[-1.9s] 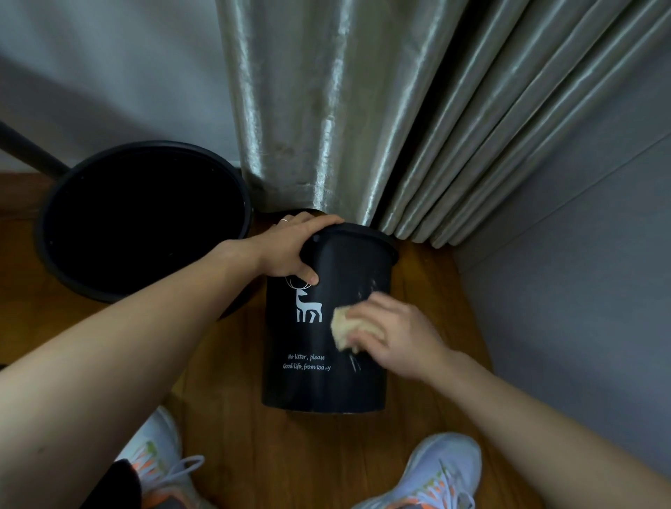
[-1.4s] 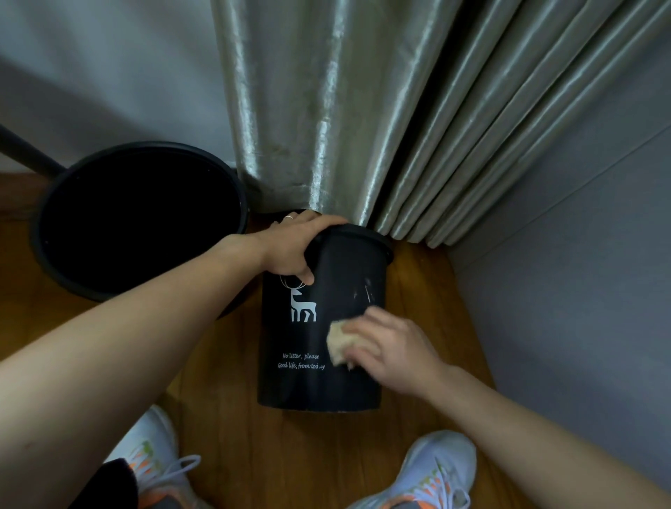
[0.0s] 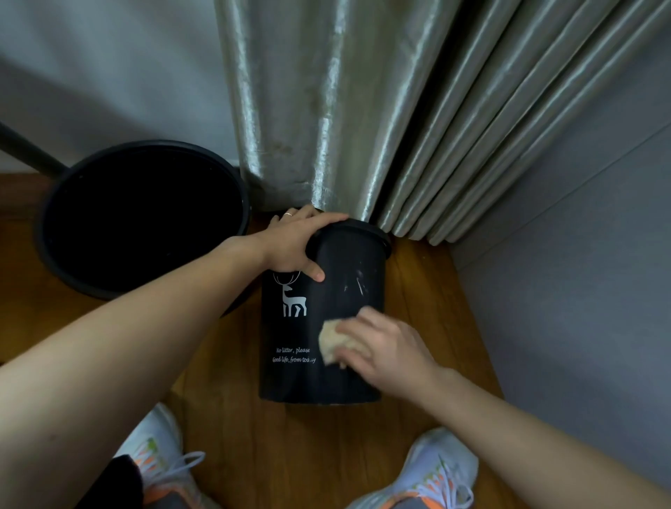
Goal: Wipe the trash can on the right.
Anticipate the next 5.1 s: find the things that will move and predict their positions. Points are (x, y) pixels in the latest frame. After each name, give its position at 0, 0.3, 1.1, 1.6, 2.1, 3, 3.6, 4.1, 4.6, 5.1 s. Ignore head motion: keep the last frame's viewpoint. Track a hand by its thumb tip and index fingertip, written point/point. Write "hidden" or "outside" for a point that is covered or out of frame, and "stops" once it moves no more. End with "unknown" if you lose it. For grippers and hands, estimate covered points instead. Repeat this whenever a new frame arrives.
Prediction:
beige cleaning cloth: (340, 341) (343, 324) (346, 323) (337, 336) (347, 333) (347, 369) (342, 337) (343, 320) (357, 272) (353, 277)
right hand: (336, 350)/(338, 330) (339, 327)/(339, 310) (341, 322)/(340, 306) (334, 338)/(336, 323) (341, 336)/(342, 319) (341, 376)/(342, 353) (338, 341)/(337, 321) (337, 321)/(338, 303) (351, 267)/(355, 250) (348, 274)/(348, 259)

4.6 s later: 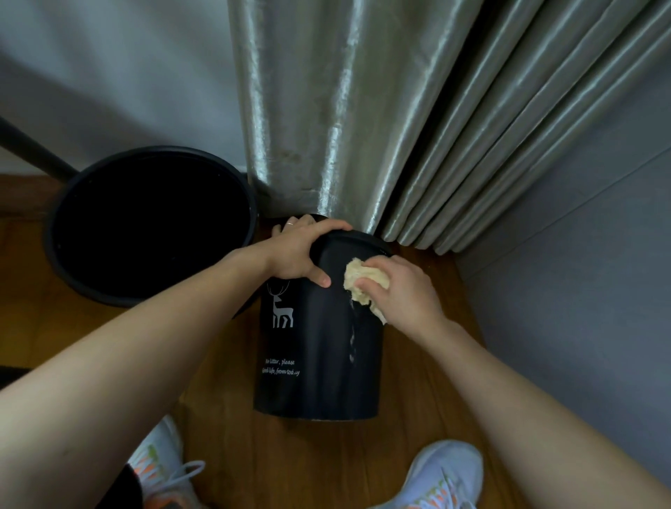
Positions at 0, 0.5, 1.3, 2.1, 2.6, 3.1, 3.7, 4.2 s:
beige cleaning cloth: (364, 281) (359, 287) (353, 313) (362, 328) (362, 302) (352, 310) (340, 343) (331, 389)
left hand: (332, 282)/(350, 223) (329, 282)/(348, 223) (328, 281)/(346, 222) (343, 292)/(369, 227) (336, 288)/(361, 224) (329, 285)/(351, 223) stops
right hand: (357, 276)/(362, 259) (355, 284)/(355, 268) (349, 307)/(344, 292) (353, 333)/(353, 312) (353, 303)/(355, 283) (344, 310)/(346, 291) (333, 347)/(332, 325) (326, 394)/(326, 372)

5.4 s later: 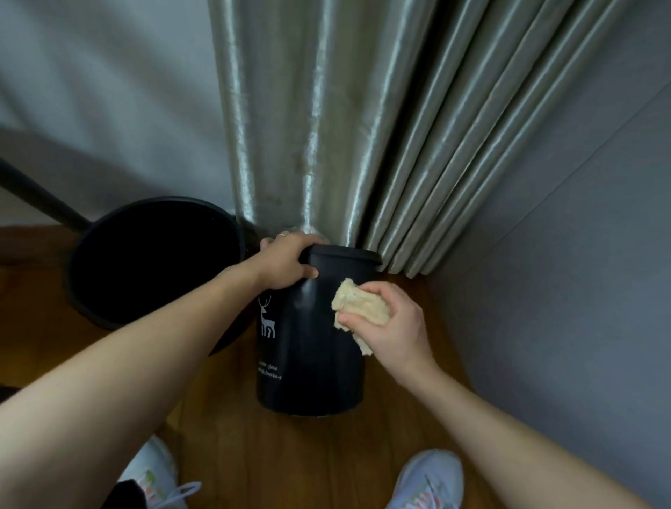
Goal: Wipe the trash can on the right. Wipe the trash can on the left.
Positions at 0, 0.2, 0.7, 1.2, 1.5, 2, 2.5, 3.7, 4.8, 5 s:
black trash can with deer print: (313, 325) (315, 313) (312, 303) stops
beige cleaning cloth: (360, 310) (373, 280) (389, 266) (361, 278) (350, 271) (262, 185) (108, 97) outside hidden outside
left hand: (318, 270)/(329, 244) (325, 265)/(335, 244) (341, 305)/(343, 289) (315, 347)/(322, 335) (321, 347)/(328, 314) (238, 147)/(270, 134) outside/(122, 7) outside unknown
right hand: (339, 317)/(356, 292) (350, 286)/(374, 260) (368, 259)/(394, 244) (340, 268)/(365, 253) (332, 259)/(356, 248) (213, 141)/(262, 140) outside unknown

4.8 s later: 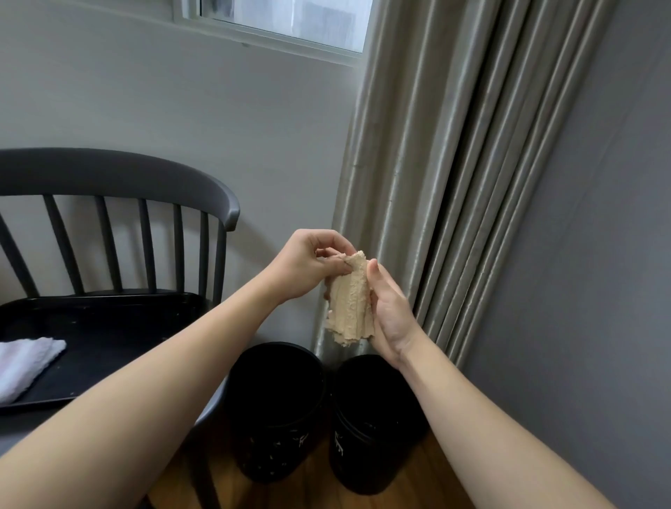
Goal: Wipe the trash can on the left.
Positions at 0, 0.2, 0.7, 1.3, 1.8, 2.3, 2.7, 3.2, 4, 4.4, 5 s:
black deer-print trash can with many white smears: (275, 409) (275, 409) (275, 409) (275, 409) (274, 397) (295, 399) (315, 395) (326, 399) (316, 408) (320, 402) (315, 399)
beige cleaning cloth: (349, 299) (349, 306) (345, 324) (337, 373) (336, 396) (349, 405) (370, 399) (361, 388) (347, 370) stops
left hand: (349, 268)/(351, 259) (344, 277)/(350, 260) (341, 295)/(345, 285) (312, 390)/(308, 375) (295, 433)/(304, 416) (310, 428)/(323, 413) (318, 407)/(334, 397) (318, 366)/(333, 358) (323, 362)/(334, 352) (321, 359)/(332, 350) (314, 358)/(321, 353)
right hand: (365, 261)/(344, 264) (354, 276)/(346, 274) (351, 288)/(334, 292) (328, 357)/(335, 358) (331, 384)/(336, 381) (343, 397)/(347, 392) (364, 392)/(368, 387) (357, 383)/(359, 378) (343, 370)/(346, 363) stops

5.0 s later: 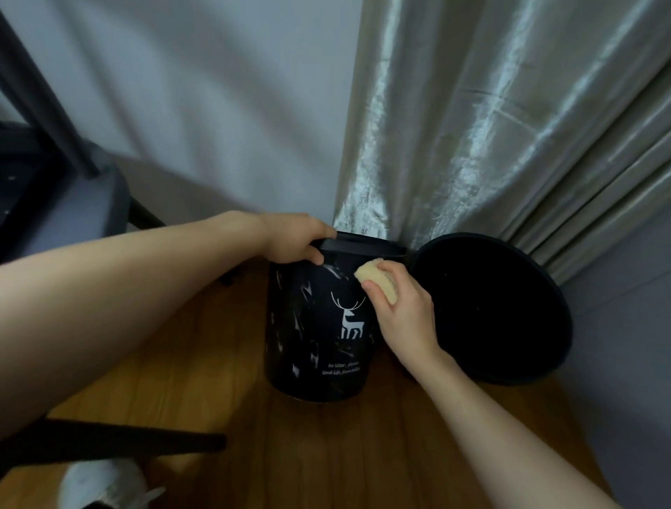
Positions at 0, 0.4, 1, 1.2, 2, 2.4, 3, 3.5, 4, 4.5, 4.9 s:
beige cleaning cloth: (376, 279) (367, 278) (369, 275) (370, 271) (370, 274) (368, 276) (359, 284) (353, 286) (347, 319) (342, 336) (344, 321)
left hand: (323, 259)/(336, 248) (335, 262)/(335, 257) (334, 262)/(347, 254) (333, 262)/(348, 254) (341, 266)/(373, 240) (331, 262)/(377, 233) (317, 262)/(349, 248) (324, 272)/(375, 245) (325, 267)/(370, 237) (324, 264)/(370, 232) (324, 264)/(368, 229)
right hand: (366, 283)/(374, 266) (356, 280)/(365, 262) (361, 274)/(367, 260) (360, 268)/(369, 260) (360, 276)/(369, 260) (368, 283)/(367, 264) (357, 296)/(359, 274) (350, 299)/(355, 272) (348, 328)/(346, 307) (344, 347)/(341, 326) (342, 333)/(342, 310)

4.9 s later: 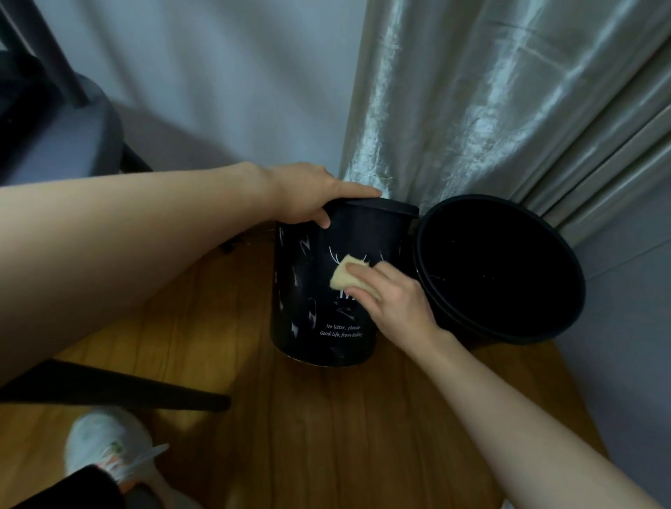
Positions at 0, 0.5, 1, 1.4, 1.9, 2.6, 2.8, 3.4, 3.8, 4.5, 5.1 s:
beige cleaning cloth: (351, 276) (354, 300) (347, 323) (343, 321) (339, 344) (358, 308) (350, 329) (345, 332) (343, 323) (337, 348) (342, 329)
left hand: (330, 217)/(378, 180) (327, 223)/(381, 188) (329, 222)/(384, 186) (330, 222)/(384, 186) (331, 221)/(385, 185) (321, 223)/(378, 191) (320, 225)/(377, 193) (320, 226)/(377, 195) (314, 221)/(365, 183) (318, 232)/(366, 185) (323, 232)/(378, 183)
right hand: (349, 287)/(349, 266) (352, 309)/(357, 289) (348, 332)/(349, 315) (345, 332)/(344, 312) (343, 353)/(338, 334) (356, 315)/(357, 295) (351, 340)/(351, 320) (344, 342)/(344, 319) (337, 334)/(340, 311) (343, 357)/(338, 337) (342, 340)/(341, 318)

